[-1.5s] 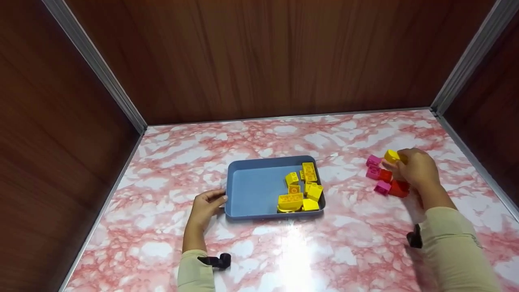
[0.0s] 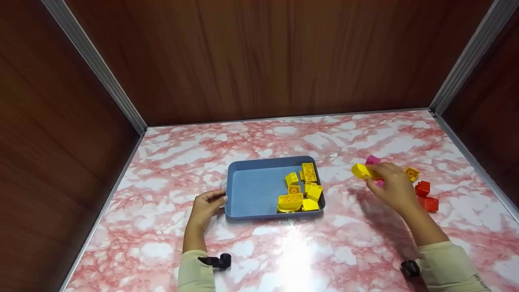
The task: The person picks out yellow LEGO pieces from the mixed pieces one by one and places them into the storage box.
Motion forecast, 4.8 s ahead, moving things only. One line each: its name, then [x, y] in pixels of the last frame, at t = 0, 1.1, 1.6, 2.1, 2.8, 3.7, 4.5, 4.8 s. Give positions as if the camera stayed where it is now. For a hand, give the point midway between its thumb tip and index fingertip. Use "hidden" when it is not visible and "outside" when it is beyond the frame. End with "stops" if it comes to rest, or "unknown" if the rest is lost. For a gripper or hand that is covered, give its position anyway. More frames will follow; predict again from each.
yellow curved LEGO brick: [363, 171] [308, 175] [298, 178] stops
right hand: [371, 170] [315, 173] [305, 177] [307, 176] [333, 174] [380, 172] [405, 165] [410, 169]

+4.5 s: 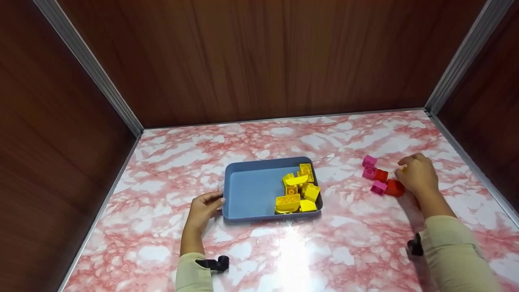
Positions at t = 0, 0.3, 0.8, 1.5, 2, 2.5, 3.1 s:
yellow square LEGO brick: [405, 170] [401, 170] [394, 168] [384, 166] [363, 172] [341, 181] [308, 200]
right hand: [402, 165] [406, 169] [407, 168] [382, 161] [361, 168] [338, 179] [307, 198]

